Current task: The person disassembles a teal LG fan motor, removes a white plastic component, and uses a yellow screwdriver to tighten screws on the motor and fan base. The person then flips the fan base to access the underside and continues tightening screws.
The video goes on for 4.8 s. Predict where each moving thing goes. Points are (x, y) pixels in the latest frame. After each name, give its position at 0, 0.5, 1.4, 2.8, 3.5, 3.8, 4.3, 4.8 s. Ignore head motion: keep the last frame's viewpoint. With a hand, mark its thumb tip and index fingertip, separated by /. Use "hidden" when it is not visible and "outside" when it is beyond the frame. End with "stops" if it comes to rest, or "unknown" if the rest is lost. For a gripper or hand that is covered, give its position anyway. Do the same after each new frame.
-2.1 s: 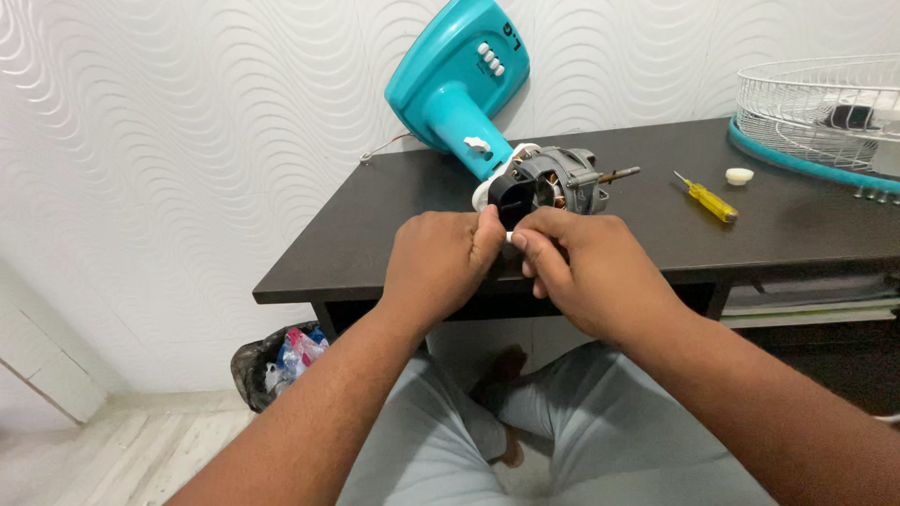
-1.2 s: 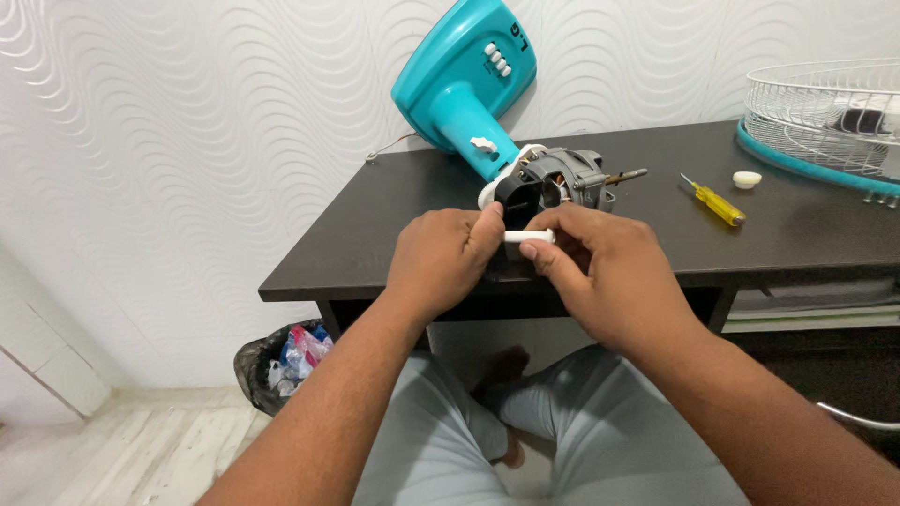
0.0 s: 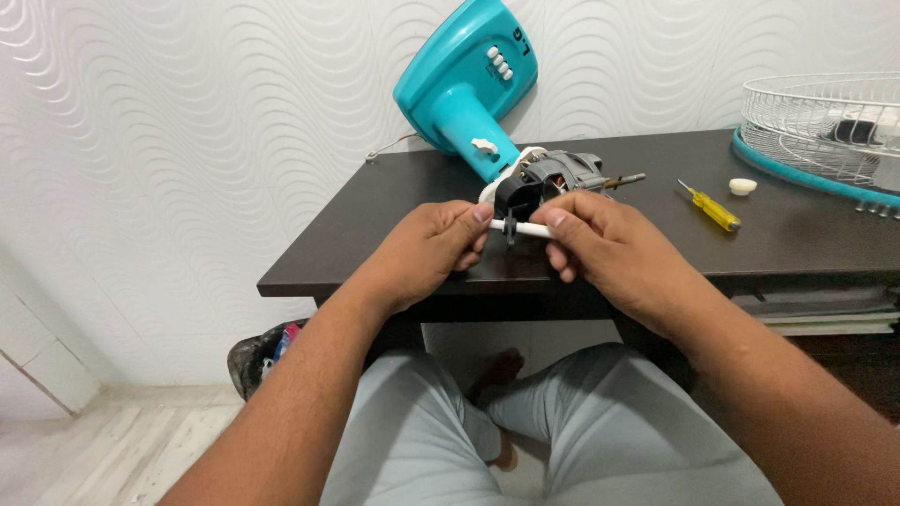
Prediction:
right hand: (550, 215)/(533, 234) (546, 227)/(545, 244) (543, 242)/(539, 238) (584, 206)/(581, 266) (594, 197)/(586, 248) (570, 241)/(564, 224) (573, 219)/(572, 258) (578, 209)/(571, 254)

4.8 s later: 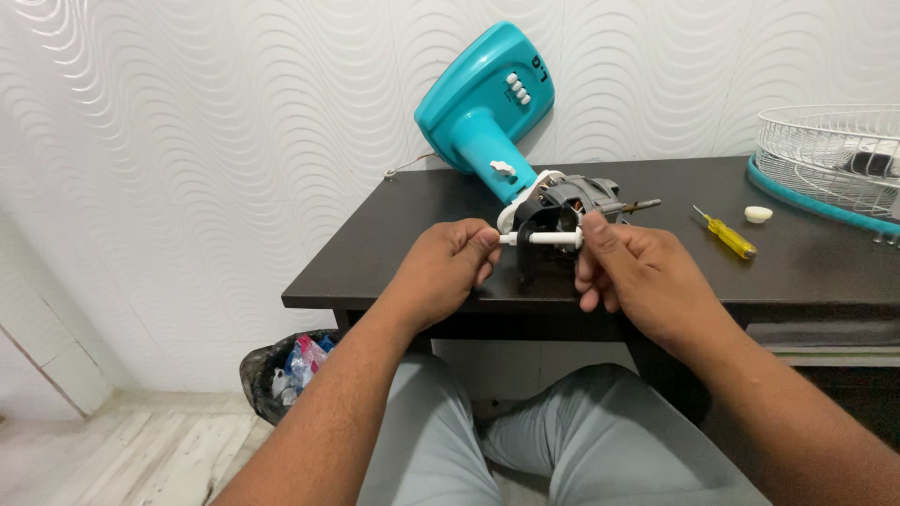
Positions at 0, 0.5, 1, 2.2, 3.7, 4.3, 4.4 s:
right hand: (591, 229)/(583, 272) (586, 230)/(576, 262) (576, 250)/(587, 269) (575, 249)/(573, 238) (584, 230)/(576, 262) (567, 257)/(580, 217) (571, 255)/(574, 253)

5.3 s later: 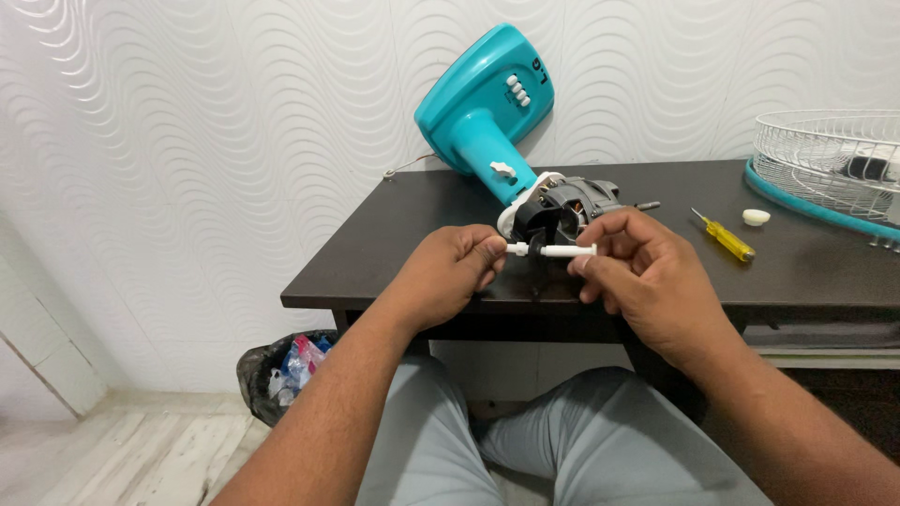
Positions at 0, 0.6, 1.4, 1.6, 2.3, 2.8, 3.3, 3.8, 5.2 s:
white plastic oscillation knob: (568, 252) (581, 246) (603, 267) (600, 272) (608, 264) (861, 263) (834, 224) hidden hidden
white plastic gear shaft: (517, 249) (518, 247) (532, 262) (532, 260) (534, 253) (532, 250) (541, 245) (532, 247) (801, 211)
black plastic gearbox cover: (536, 259) (533, 259) (550, 267) (548, 267) (574, 244) (837, 238) (770, 222) (800, 232) (800, 232)
left hand: (503, 241)/(489, 275) (500, 238)/(489, 275) (512, 262)/(521, 267) (513, 261)/(522, 264) (511, 254)/(520, 258) (504, 252)/(513, 256) (508, 254)/(516, 255) (494, 261)/(499, 261) (506, 244)/(498, 264)
right hand: (582, 260)/(581, 245) (594, 239)/(590, 238) (550, 289)/(555, 253) (551, 301)/(553, 261) (571, 278)/(573, 252) (806, 267)/(839, 251) (771, 243)/(828, 215) (807, 226)/(834, 194) (819, 229)/(834, 235)

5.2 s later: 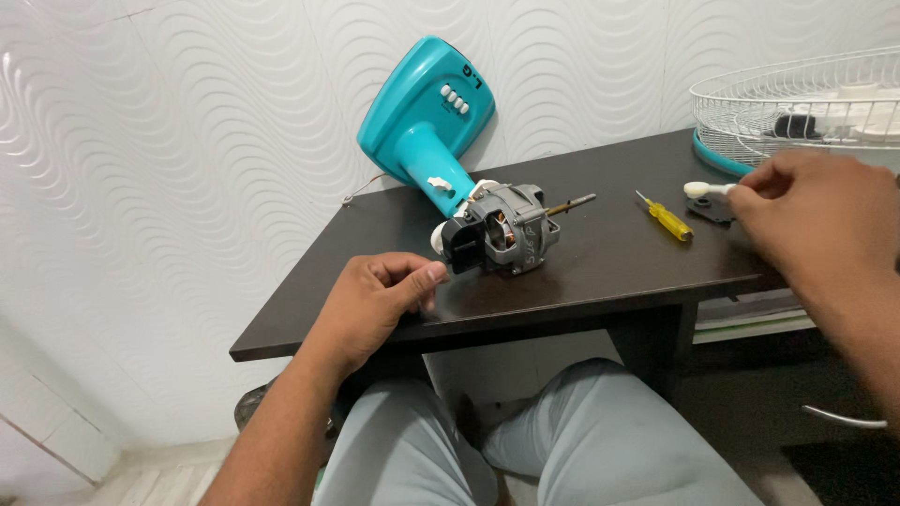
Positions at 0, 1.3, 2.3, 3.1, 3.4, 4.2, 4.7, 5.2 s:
white plastic gear shaft: (720, 190) (761, 206) stops
left hand: (441, 269)/(440, 288) (443, 228)/(467, 236) (437, 230)/(459, 228) (435, 223)/(454, 244) (436, 227)/(454, 244) (391, 216)/(414, 226) (389, 231)/(408, 220) (392, 232)/(413, 226)
right hand: (747, 201)/(763, 204) (485, 239)/(520, 192) (481, 241)/(516, 196) (515, 193)/(529, 192) (567, 184)/(570, 193) (553, 197)/(569, 234) (560, 218)/(552, 209) (534, 232)/(537, 235)

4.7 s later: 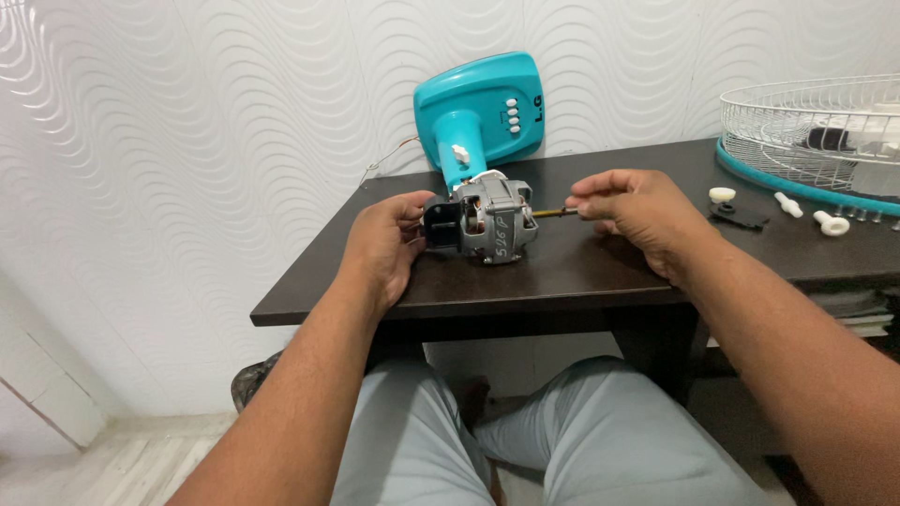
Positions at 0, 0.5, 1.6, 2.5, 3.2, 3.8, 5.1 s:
right hand: (585, 206)/(576, 198) (558, 218)/(559, 222) (583, 194)/(577, 193) (585, 180)/(571, 199) (620, 157)/(593, 186) (581, 196)/(586, 221) (594, 183)/(579, 201)

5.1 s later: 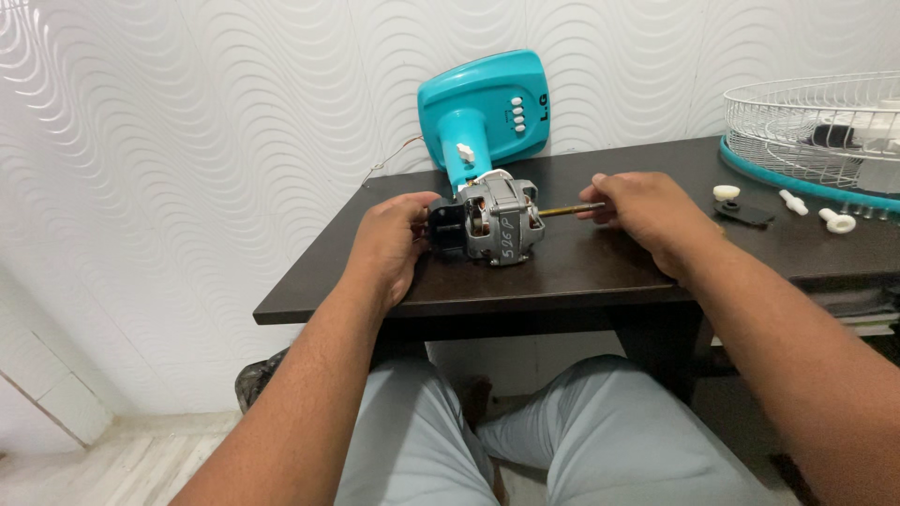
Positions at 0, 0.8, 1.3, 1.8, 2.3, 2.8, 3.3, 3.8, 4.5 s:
right hand: (597, 180)/(583, 199) (595, 167)/(576, 209) (570, 203)/(570, 214) (572, 207)/(571, 212) (596, 228)/(575, 211) (571, 201)/(571, 221) (595, 175)/(580, 200) (570, 205)/(566, 208) (587, 186)/(570, 205)

